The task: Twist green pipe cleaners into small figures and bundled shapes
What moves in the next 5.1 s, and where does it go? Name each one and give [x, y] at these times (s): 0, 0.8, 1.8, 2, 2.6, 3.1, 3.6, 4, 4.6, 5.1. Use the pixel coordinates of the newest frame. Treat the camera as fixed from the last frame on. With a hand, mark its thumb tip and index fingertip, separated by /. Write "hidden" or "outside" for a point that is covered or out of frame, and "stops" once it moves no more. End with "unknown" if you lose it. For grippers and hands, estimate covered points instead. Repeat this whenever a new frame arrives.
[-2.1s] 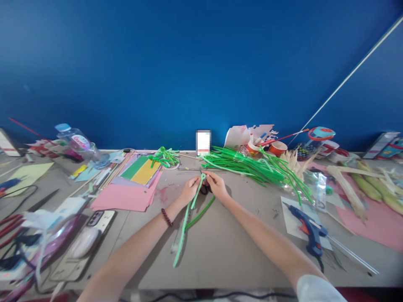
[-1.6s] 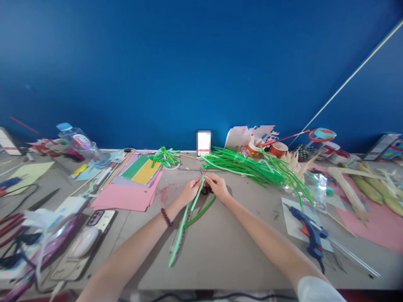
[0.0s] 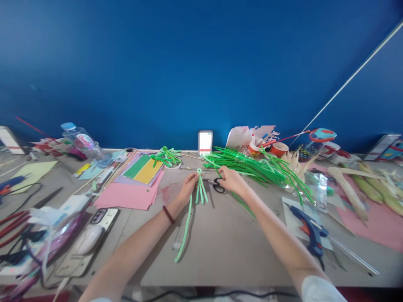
light green pipe cleaner bundle: [200, 188] [201, 189] [200, 191] [204, 191] [207, 193] stops
dark green pipe cleaner: [233, 191] [234, 166] hidden hidden hidden hidden hidden hidden hidden hidden
left hand: [201, 175]/[201, 178] [203, 177]/[202, 179] [205, 178]/[205, 182] [204, 177]/[204, 185] [206, 180]/[206, 182] [206, 179]/[207, 183] [207, 180]/[207, 184] [207, 180]/[208, 185] [207, 180]/[206, 185] [207, 180]/[203, 187]
right hand: [222, 180]/[219, 173] [214, 160]/[219, 159] [206, 176]/[201, 174] [206, 175]/[201, 175] [206, 176]/[202, 176] [208, 173]/[204, 171] [206, 176]/[206, 177] [205, 178]/[206, 178] [204, 176]/[205, 177] [205, 174]/[205, 176]

